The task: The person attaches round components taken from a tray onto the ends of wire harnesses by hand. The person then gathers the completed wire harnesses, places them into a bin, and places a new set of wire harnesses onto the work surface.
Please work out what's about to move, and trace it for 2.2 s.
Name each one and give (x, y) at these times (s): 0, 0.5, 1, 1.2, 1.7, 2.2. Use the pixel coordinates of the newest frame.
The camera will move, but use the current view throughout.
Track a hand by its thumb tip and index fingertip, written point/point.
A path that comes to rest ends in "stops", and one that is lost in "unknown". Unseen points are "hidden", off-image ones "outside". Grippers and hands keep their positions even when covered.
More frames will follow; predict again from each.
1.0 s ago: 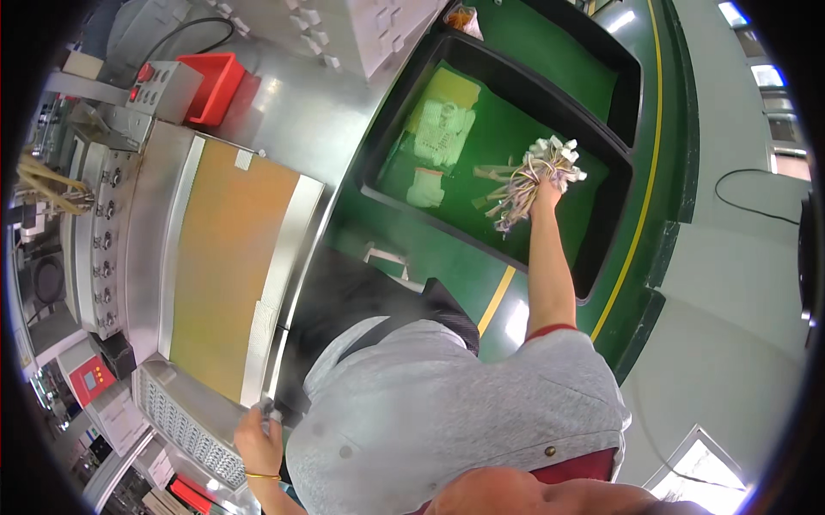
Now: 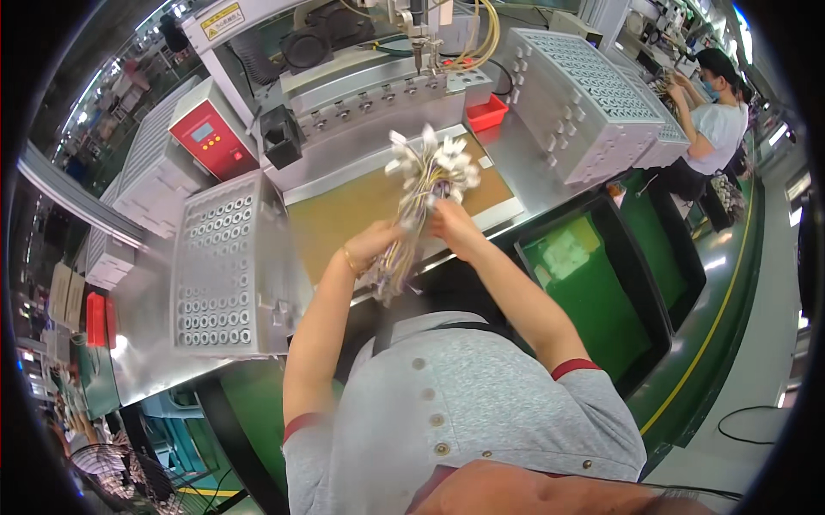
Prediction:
bundle of wire harnesses with white connectors: (418, 206) (379, 208) (388, 194) (389, 194) (377, 184) (362, 171)
left hand: (403, 219)/(409, 221) (329, 216)/(340, 230) (312, 232)/(311, 224) (333, 242)/(327, 231) (315, 201)/(308, 192) (304, 201)/(301, 190)
right hand: (435, 201)/(425, 204) (384, 201)/(369, 195) (382, 196)/(366, 181) (360, 205)/(352, 198) (364, 182)/(355, 175) (351, 195)/(335, 175)

